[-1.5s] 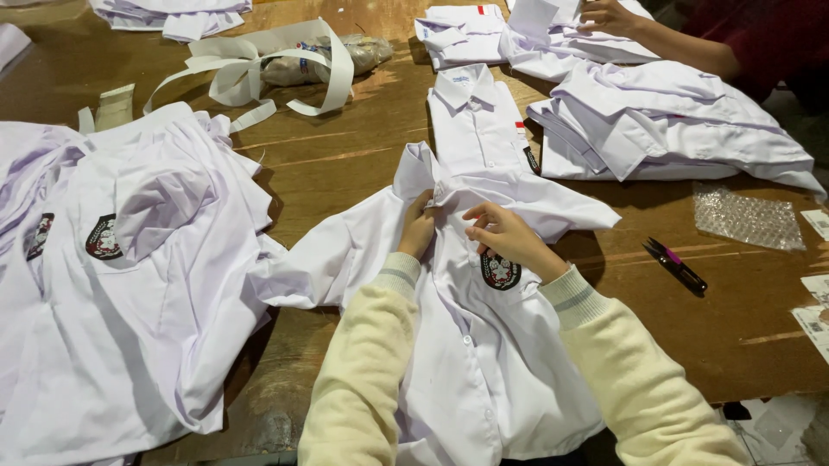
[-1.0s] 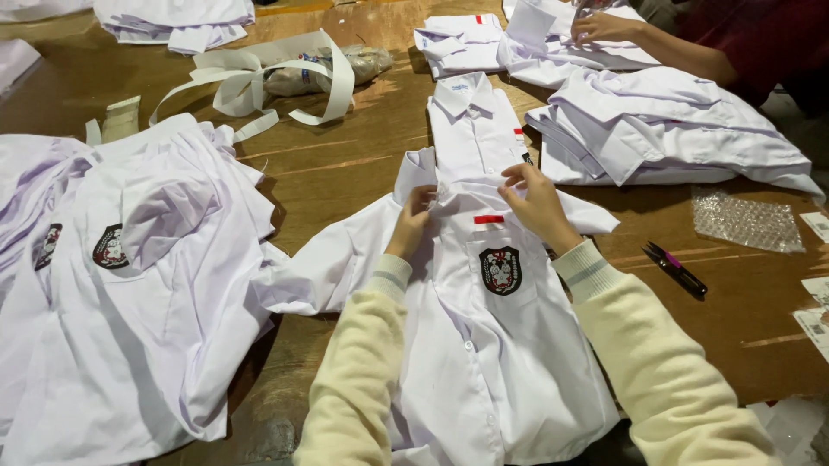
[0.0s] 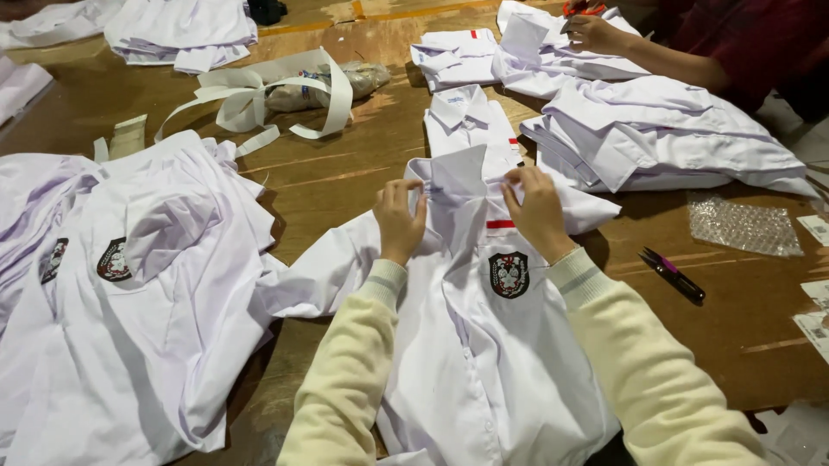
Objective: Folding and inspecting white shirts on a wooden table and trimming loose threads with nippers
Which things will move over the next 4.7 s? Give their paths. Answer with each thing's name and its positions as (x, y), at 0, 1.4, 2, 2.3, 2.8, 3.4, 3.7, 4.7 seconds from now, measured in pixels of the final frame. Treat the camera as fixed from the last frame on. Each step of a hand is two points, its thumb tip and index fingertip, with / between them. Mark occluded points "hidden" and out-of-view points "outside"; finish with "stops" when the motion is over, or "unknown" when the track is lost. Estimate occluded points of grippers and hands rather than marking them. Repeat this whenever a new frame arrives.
left hand: (426, 197)/(420, 184) (450, 206)/(447, 206) (419, 205)/(431, 203) (425, 188)/(423, 183) (389, 190)/(379, 185) (385, 208)/(382, 196) (406, 189)/(391, 175) (390, 192)/(392, 203)
right hand: (502, 187)/(506, 179) (459, 234)/(460, 223) (512, 201)/(516, 167) (530, 169)/(536, 172) (477, 179)/(488, 167) (501, 201)/(499, 188) (491, 195)/(490, 176) (499, 180)/(493, 184)

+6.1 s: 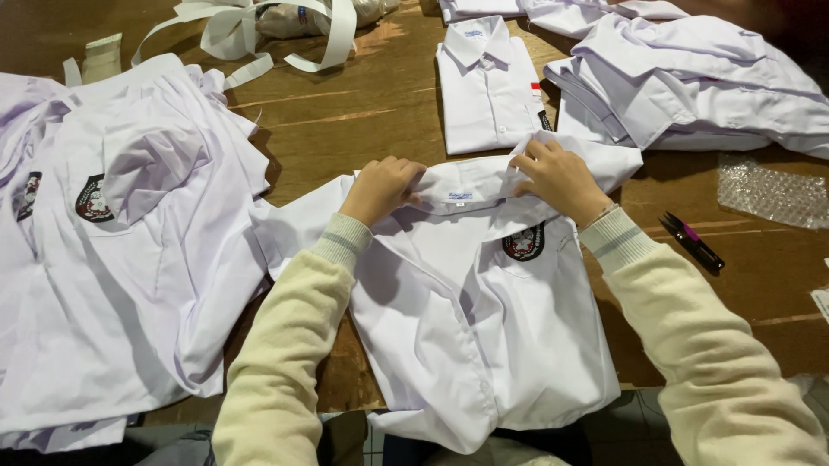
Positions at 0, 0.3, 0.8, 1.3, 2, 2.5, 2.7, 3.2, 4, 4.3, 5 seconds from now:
white short-sleeved shirt with crest: (469, 298) (471, 296) (472, 294) (473, 290) (470, 281) (468, 282) (466, 283) (468, 282) stops
left hand: (420, 205)/(419, 170) (413, 180)/(408, 166) (426, 159)/(414, 141) (428, 137)/(424, 126) (427, 116)/(417, 108) (396, 171)/(396, 153) (422, 165)/(416, 159) (399, 167)/(414, 149) (440, 182)/(417, 138) (410, 167)/(397, 153) (389, 168)/(361, 171)
right hand: (514, 192)/(518, 163) (522, 171)/(534, 156) (513, 140)/(522, 134) (496, 143)/(501, 134) (474, 114)/(483, 113) (497, 149)/(502, 118) (470, 160)/(482, 125) (488, 154)/(495, 132) (427, 151)/(437, 151) (431, 122)/(441, 119) (426, 135)/(433, 114)

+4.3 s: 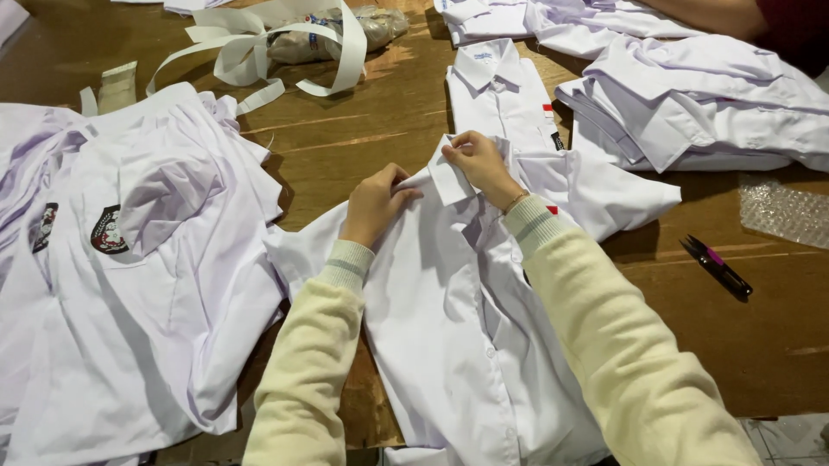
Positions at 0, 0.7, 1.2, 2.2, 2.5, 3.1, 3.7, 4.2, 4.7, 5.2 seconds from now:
left hand: (420, 194)/(407, 180) (400, 196)/(371, 199) (310, 251)/(292, 243) (430, 156)/(426, 151) (460, 156)/(461, 145) (503, 142)/(508, 140) (482, 159)/(488, 135) (478, 157)/(481, 133) (478, 157)/(474, 149) (494, 138)/(492, 154)
right hand: (441, 147)/(450, 143) (435, 160)/(442, 139) (438, 148)/(440, 131) (564, 139)/(558, 128) (564, 174)/(564, 153) (592, 169)/(604, 159) (659, 163)/(663, 157) (665, 212)/(705, 207) (701, 212)/(705, 208) (694, 218)/(708, 220)

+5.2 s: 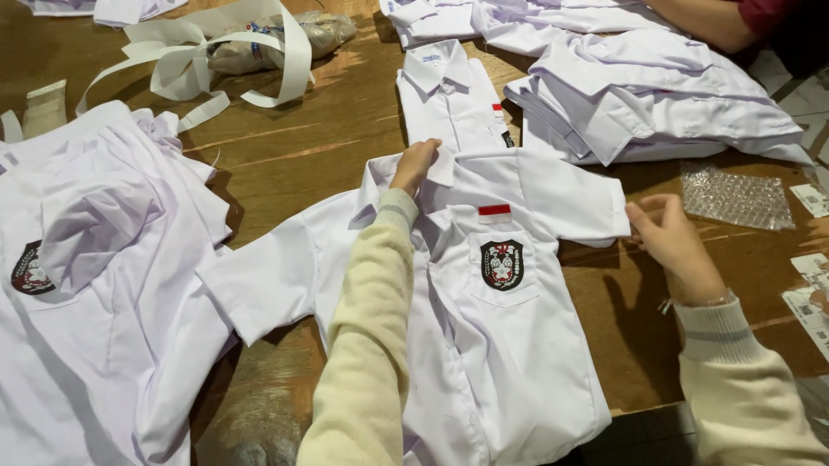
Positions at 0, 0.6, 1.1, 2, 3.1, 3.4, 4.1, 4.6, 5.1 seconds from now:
black and pink thread nippers: (660, 260) (660, 260) (660, 260) (660, 260) (611, 250) (543, 235) (481, 171) (463, 184) (459, 186)
left hand: (437, 139)/(439, 156) (435, 141)/(432, 150) (429, 148)/(428, 150) (393, 149)/(392, 140) (263, 169)/(269, 135) (286, 150)/(279, 137) (418, 186)/(416, 174) (423, 181)/(414, 176) (431, 188)/(418, 181)
right hand: (626, 208)/(640, 208) (607, 190)/(619, 181) (456, 320)/(461, 296) (595, 265)/(601, 237) (599, 239)/(604, 226) (542, 214)/(542, 205) (468, 165)/(474, 155) (445, 184)/(458, 168) (436, 193)/(452, 177)

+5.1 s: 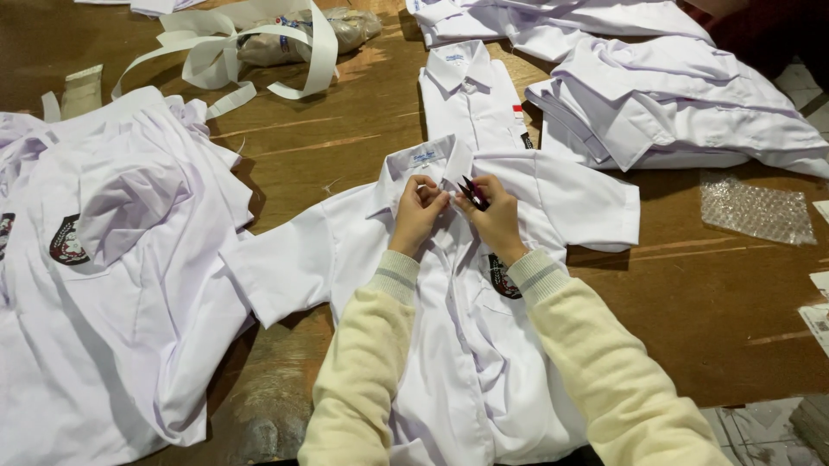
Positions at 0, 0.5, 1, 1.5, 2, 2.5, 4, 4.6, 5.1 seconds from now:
black and pink thread nippers: (474, 194) (483, 189) (473, 195) (469, 192) (458, 191) (456, 197) (471, 186) (450, 192) (470, 182)
right hand: (450, 198)/(467, 184) (464, 187)/(475, 177) (452, 199)/(459, 189) (452, 198)/(466, 175) (460, 199)/(457, 180) (459, 204)/(458, 187) (459, 192)/(466, 177) (456, 203)/(454, 186) (457, 185)/(465, 170)

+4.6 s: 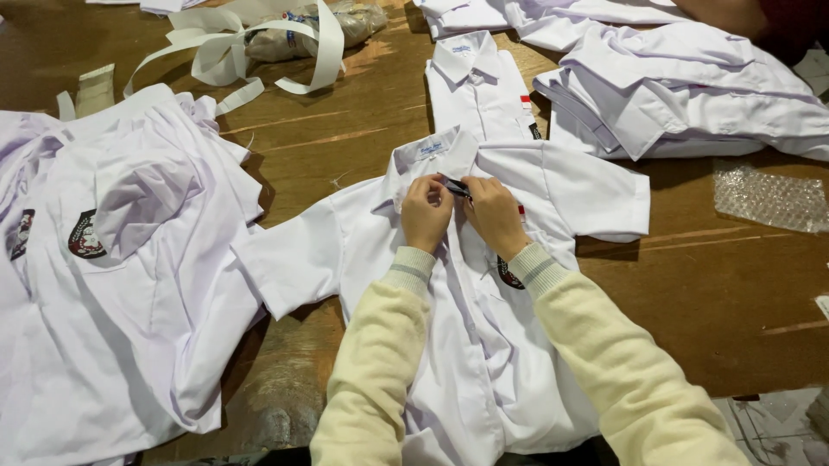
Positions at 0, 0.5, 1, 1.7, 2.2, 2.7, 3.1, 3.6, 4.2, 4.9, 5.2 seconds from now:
black and pink thread nippers: (459, 188) (480, 178) (477, 166) (465, 183) (455, 176) stops
left hand: (443, 190)/(441, 192) (451, 192)/(447, 193) (453, 194)/(449, 193) (456, 194)/(450, 194) stops
right hand: (465, 199)/(463, 181) (466, 181)/(474, 165) (467, 169)/(468, 156) (463, 193)/(466, 166) (460, 189)/(459, 166) (459, 187)/(457, 168) (457, 184)/(455, 164) stops

